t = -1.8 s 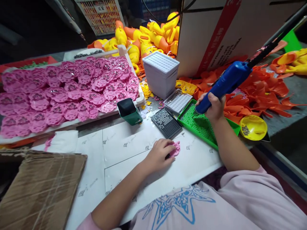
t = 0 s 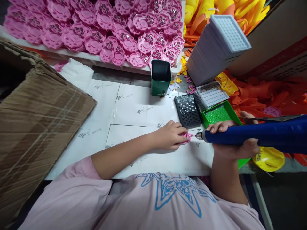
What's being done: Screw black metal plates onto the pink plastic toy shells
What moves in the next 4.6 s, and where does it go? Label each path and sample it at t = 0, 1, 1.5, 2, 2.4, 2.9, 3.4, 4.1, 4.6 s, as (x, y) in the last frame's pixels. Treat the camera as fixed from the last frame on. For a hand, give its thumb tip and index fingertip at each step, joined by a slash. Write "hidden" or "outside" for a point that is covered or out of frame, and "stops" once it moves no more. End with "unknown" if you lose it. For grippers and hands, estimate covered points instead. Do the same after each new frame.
blue electric screwdriver: (257, 135) (249, 141) (250, 142) outside outside (304, 109) (291, 120) (267, 139) (261, 149)
pink toy shell with black plate: (187, 137) (186, 137) (186, 137) (185, 140) (184, 147) (184, 146) (183, 148) stops
left hand: (185, 143)/(188, 141) (186, 143)/(189, 142) (187, 143)/(189, 141) (181, 151)/(188, 141) (182, 152)/(188, 140) (181, 161)/(189, 140) (177, 163)/(190, 141) (177, 159)/(191, 138) (178, 159)/(191, 138)
right hand: (253, 139)/(243, 118) (233, 146)/(225, 127) (226, 150)/(221, 124) outside (284, 110)/(283, 103) (281, 111)/(278, 105) unknown

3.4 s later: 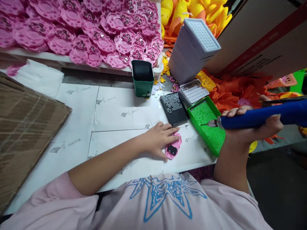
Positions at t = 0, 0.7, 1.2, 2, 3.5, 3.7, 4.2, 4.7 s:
blue electric screwdriver: (255, 108) (238, 127) (232, 137) hidden (264, 109) (259, 118) (253, 133) (287, 128)
pink toy shell with black plate: (173, 146) (173, 148) (173, 148) (171, 148) (169, 149) (169, 149) (174, 146) (170, 136)
left hand: (169, 162)/(179, 138) (168, 158)/(179, 136) (169, 158)/(180, 136) (174, 156)/(176, 136) (169, 143)/(178, 143) (167, 145)/(179, 143) (176, 158)/(175, 138) (170, 134)/(177, 122)

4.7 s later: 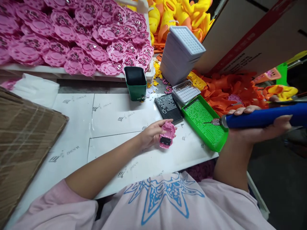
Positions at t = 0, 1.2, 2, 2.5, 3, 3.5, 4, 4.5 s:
blue electric screwdriver: (266, 117) outside (304, 123) (276, 101) (266, 100) stops
pink toy shell with black plate: (166, 135) (171, 140) (148, 127) (134, 129) (130, 122) (130, 123) (136, 124) (158, 143)
left hand: (166, 133)/(172, 122) (182, 140)/(181, 142) (149, 101)/(147, 114) (118, 110)/(133, 112) (114, 112)/(125, 108) (112, 112)/(124, 107) (117, 114)/(130, 108) (148, 138)/(153, 126)
right hand: (295, 117)/(259, 113) (291, 147)/(258, 123) (302, 121)/(290, 110) (258, 98)/(262, 96) (223, 132)/(227, 121) (147, 150)/(145, 151) (213, 129)/(211, 128) (170, 153)/(169, 141)

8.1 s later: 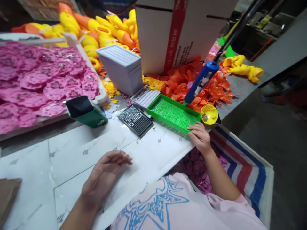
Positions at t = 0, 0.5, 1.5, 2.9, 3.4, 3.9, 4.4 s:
green screw tray: (175, 114) (178, 115) (177, 115) (127, 164) (106, 181) stops
left hand: (100, 168)/(119, 154) (100, 170)/(119, 155) (128, 161)/(133, 154) (53, 170)/(81, 149) (64, 206)/(44, 188) (56, 211)/(42, 190) (37, 217)/(33, 192)
right hand: (189, 136)/(188, 131) (195, 128)/(196, 131) (192, 132)/(192, 134) (159, 185)/(157, 190) (139, 191)/(143, 190) (116, 173)/(124, 158) (104, 124)/(108, 117)

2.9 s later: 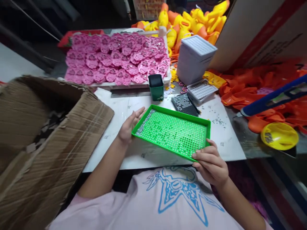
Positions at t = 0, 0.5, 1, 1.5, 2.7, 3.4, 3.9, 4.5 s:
green screw tray: (172, 133) (151, 137) (151, 136) stops
left hand: (136, 111)/(146, 108) (129, 137)/(122, 121) (125, 137)/(121, 122) (119, 133)/(118, 121) (147, 128)/(151, 124) (150, 125)/(151, 126) (149, 124)/(150, 125) (147, 125)/(145, 128)
right hand: (194, 163)/(192, 165) (172, 158)/(175, 159) (162, 135)/(168, 128) (160, 99)/(164, 94) (195, 100)/(194, 99) (199, 102)/(198, 101) stops

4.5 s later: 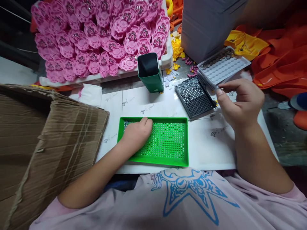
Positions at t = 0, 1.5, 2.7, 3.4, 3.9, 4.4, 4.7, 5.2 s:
left hand: (147, 126)/(146, 128) (153, 125)/(151, 128) (175, 153)/(167, 144) (166, 148)/(162, 143) (162, 142)/(160, 139) (158, 131)/(156, 131) (158, 133)/(155, 133) (157, 133)/(154, 133)
right hand: (218, 93)/(217, 90) (219, 92)/(219, 91) (250, 94)/(251, 91) (218, 96)/(221, 91) (216, 96)/(219, 92) (224, 95)/(220, 94) (221, 101)/(215, 100) (220, 103)/(215, 102)

